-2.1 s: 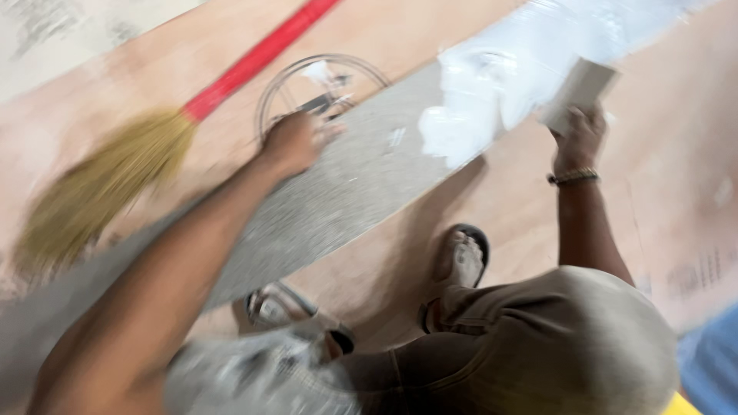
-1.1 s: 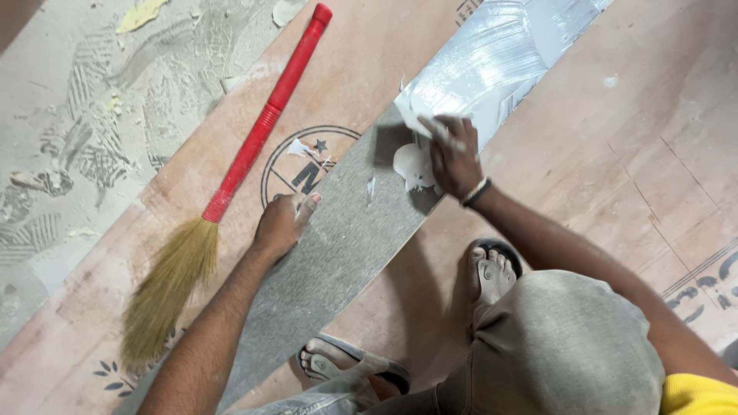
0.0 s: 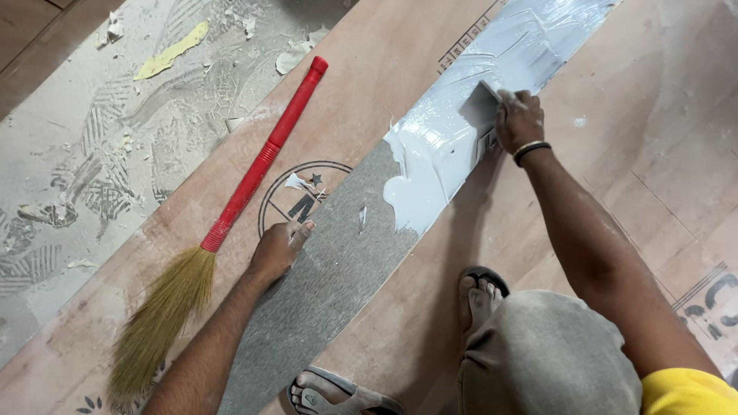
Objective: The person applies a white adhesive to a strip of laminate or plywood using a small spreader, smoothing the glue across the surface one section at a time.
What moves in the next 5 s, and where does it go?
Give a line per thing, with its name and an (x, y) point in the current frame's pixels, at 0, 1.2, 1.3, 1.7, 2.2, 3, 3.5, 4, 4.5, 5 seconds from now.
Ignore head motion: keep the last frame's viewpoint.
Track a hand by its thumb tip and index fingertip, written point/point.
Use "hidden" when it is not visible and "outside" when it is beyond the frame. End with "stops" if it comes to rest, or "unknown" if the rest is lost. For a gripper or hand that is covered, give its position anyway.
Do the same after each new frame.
small rectangular glue spreader: (491, 95) (455, 145) (430, 148) (387, 223) (405, 110) (364, 268) (445, 110) (385, 192) (372, 290) (504, 90)
long grey laminate strip: (404, 190) (406, 182) (405, 184) (394, 192) (391, 193) (394, 188) (399, 183) (410, 173) (448, 124) (428, 141)
left hand: (310, 224)/(300, 243) (318, 215)/(309, 228) (323, 211)/(311, 221) (325, 199)/(319, 208) (331, 200)/(324, 212) (328, 189)/(319, 199) (334, 188)/(324, 203) (329, 192)/(318, 191) (340, 174)/(323, 194) (334, 186)/(318, 179)
right hand: (502, 107)/(501, 92) (473, 175)/(466, 161) (450, 174)/(446, 156) (409, 237)/(404, 221) (413, 134)/(413, 123) (392, 271)/(381, 252) (450, 125)/(450, 115) (382, 215)/(391, 189) (396, 305)/(389, 286) (504, 106)/(501, 97)

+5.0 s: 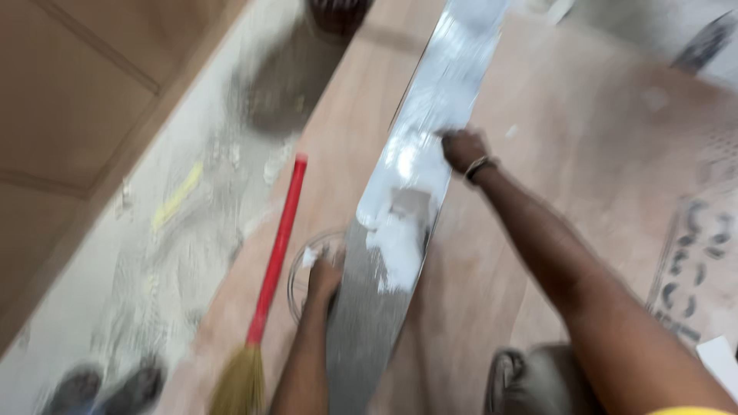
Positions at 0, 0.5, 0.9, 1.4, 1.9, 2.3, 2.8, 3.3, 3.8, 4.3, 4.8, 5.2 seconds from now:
small rectangular glue spreader: (443, 135) (418, 165) (381, 246) (425, 283) (437, 160) (405, 232) (419, 266) (379, 346) (391, 358) (385, 350) (490, 188) (466, 190)
long grey laminate strip: (404, 190) (395, 241) (393, 232) (392, 246) (396, 235) (383, 258) (382, 262) (389, 253) (389, 252) (376, 264) (373, 268) (375, 276)
left hand: (344, 250)/(329, 252) (341, 255)/(340, 267) (338, 257)/(338, 273) (340, 257)/(338, 268) (341, 254)/(336, 264) (339, 257)/(335, 275) (342, 252)/(332, 270) (341, 255)/(345, 269) (337, 254)/(340, 271) (319, 305)/(309, 321) (303, 312)/(300, 338) (308, 314)/(302, 342)
right hand: (448, 145)/(443, 141) (427, 180)/(424, 169) (398, 264)/(386, 242) (435, 287)/(425, 274) (448, 175)/(442, 159) (421, 249)/(411, 231) (443, 281)/(427, 265) (404, 353)/(383, 343) (413, 351)/(396, 347) (408, 348)/(391, 353) (495, 202)/(487, 194) (468, 202)/(460, 195)

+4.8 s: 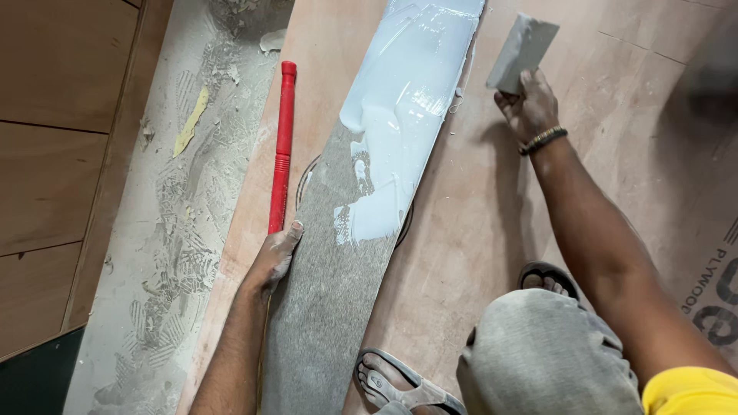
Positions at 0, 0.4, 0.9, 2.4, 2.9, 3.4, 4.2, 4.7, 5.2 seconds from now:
small rectangular glue spreader: (521, 54) (489, 63) (469, 118) (423, 90) (424, 62) (332, 165) (384, 230) (421, 101) (330, 185)
long grey laminate strip: (371, 173) (374, 181) (371, 203) (399, 166) (385, 178) (395, 157) (393, 171) (377, 203) (344, 246)
left hand: (297, 224)/(300, 249) (303, 225)/(303, 252) (309, 222)/(313, 246) (339, 222)/(333, 233) (330, 224)/(337, 244) (337, 225)/(335, 246) (334, 237)/(337, 242) (311, 311)/(306, 310) (301, 319)/(295, 326)
right hand: (527, 74)/(518, 64) (492, 79)/(482, 71) (475, 135)/(469, 134) (440, 98)/(442, 86) (440, 74)/(437, 59) (350, 180)/(343, 163) (400, 249)/(394, 240) (438, 122)/(436, 107) (351, 195)/(344, 184)

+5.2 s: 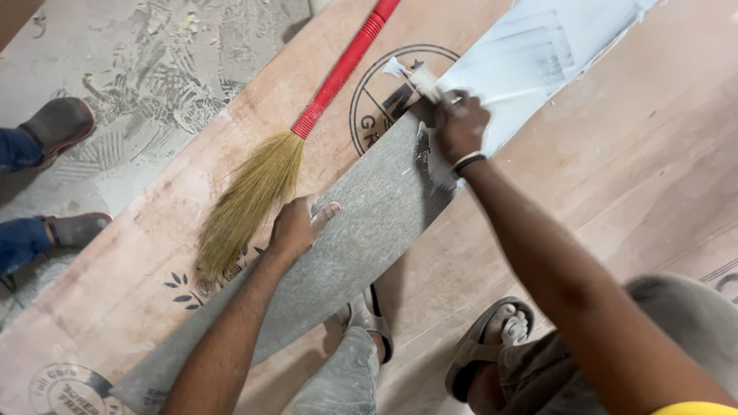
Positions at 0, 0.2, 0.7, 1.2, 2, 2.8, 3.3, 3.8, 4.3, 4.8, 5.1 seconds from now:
small rectangular glue spreader: (424, 85) (386, 120) (433, 214) (483, 151) (571, 41) (333, 154) (376, 249) (537, 56) (319, 130) (392, 236) (549, 63)
long grey laminate strip: (415, 156) (444, 139) (430, 144) (480, 143) (412, 161) (415, 160) (390, 174) (386, 173) (403, 156) (382, 171) (385, 174)
left hand: (336, 207)/(317, 210) (331, 203)/(318, 208) (354, 171)/(323, 167) (423, 151)/(388, 144) (332, 187)/(310, 194) (330, 188)/(313, 201) (323, 182)/(310, 185) (320, 182)/(308, 180) (320, 186)/(310, 183) (321, 181)/(310, 178) (320, 181)/(315, 178)
right hand: (441, 110)/(438, 94) (406, 152)/(401, 125) (455, 234)/(451, 217) (560, 114)/(560, 99) (572, 60)/(564, 47) (358, 172)/(351, 152) (404, 256)/(393, 239) (535, 79)/(538, 65) (343, 153)/(337, 135) (421, 240)/(414, 227) (556, 94)/(558, 75)

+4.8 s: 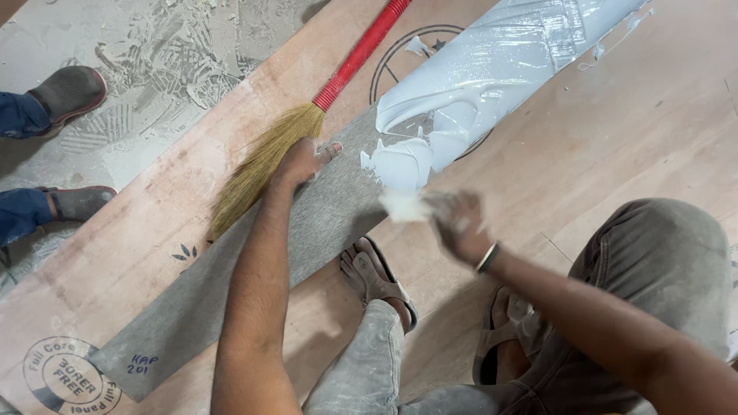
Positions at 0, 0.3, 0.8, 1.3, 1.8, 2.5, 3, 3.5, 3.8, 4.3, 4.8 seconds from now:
small rectangular glue spreader: (407, 206) (559, 47) (429, 92) (365, 191) (484, 119) (438, 153) (552, 58) (418, 139) (408, 214) (499, 26) (471, 80)
long grey laminate strip: (398, 144) (401, 147) (394, 149) (385, 149) (388, 157) (390, 155) (385, 153) (384, 151) (389, 153) (424, 151) (427, 155)
left hand: (339, 150)/(327, 149) (340, 150)/(332, 149) (341, 149)/(333, 154) (333, 140)/(320, 161) (334, 140)/(318, 156) (332, 134)/(321, 156) (331, 135)/(318, 157) (333, 135)/(317, 157) (335, 137)/(321, 158) (349, 152)/(333, 165) (359, 153)/(337, 164)
right hand: (435, 211)/(429, 197) (565, 76)/(567, 59) (438, 116)/(439, 100) (381, 212)/(367, 190) (497, 144)/(499, 137) (458, 163)/(452, 147) (549, 87)/(554, 79) (437, 163)/(432, 140) (426, 229)/(412, 204) (515, 59)/(506, 53) (468, 94)/(469, 78)

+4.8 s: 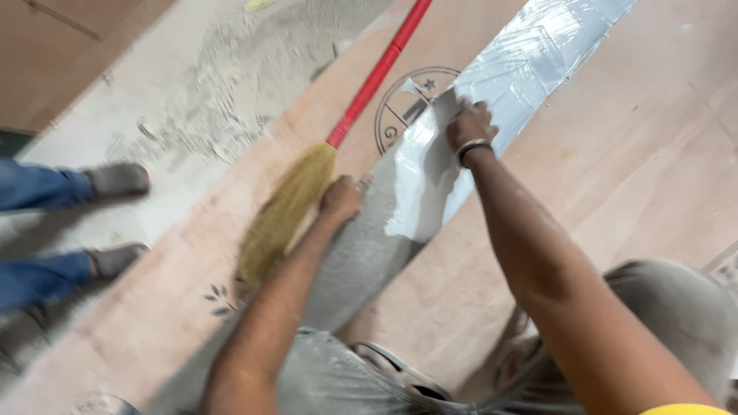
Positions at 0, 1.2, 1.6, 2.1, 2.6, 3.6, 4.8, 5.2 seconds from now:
small rectangular glue spreader: (461, 104) (504, 114) (402, 129) (373, 247) (440, 242) (380, 246) (380, 233) (390, 254)
long grey laminate strip: (432, 173) (428, 183) (448, 152) (453, 137) (513, 78) (452, 131) (419, 169) (417, 204)
left hand: (370, 178)/(352, 191) (373, 176)/(365, 194) (367, 188)/(371, 193) (354, 181)/(360, 180) (367, 170)/(367, 179) (327, 241)/(314, 228) (256, 240)/(249, 254) (315, 234)/(293, 233)
right hand: (460, 115)/(459, 102) (501, 139)/(506, 129) (414, 153)/(414, 145) (386, 266)/(377, 244) (455, 260)/(448, 262) (398, 257)/(391, 257) (399, 244)/(395, 242) (414, 257)/(408, 262)

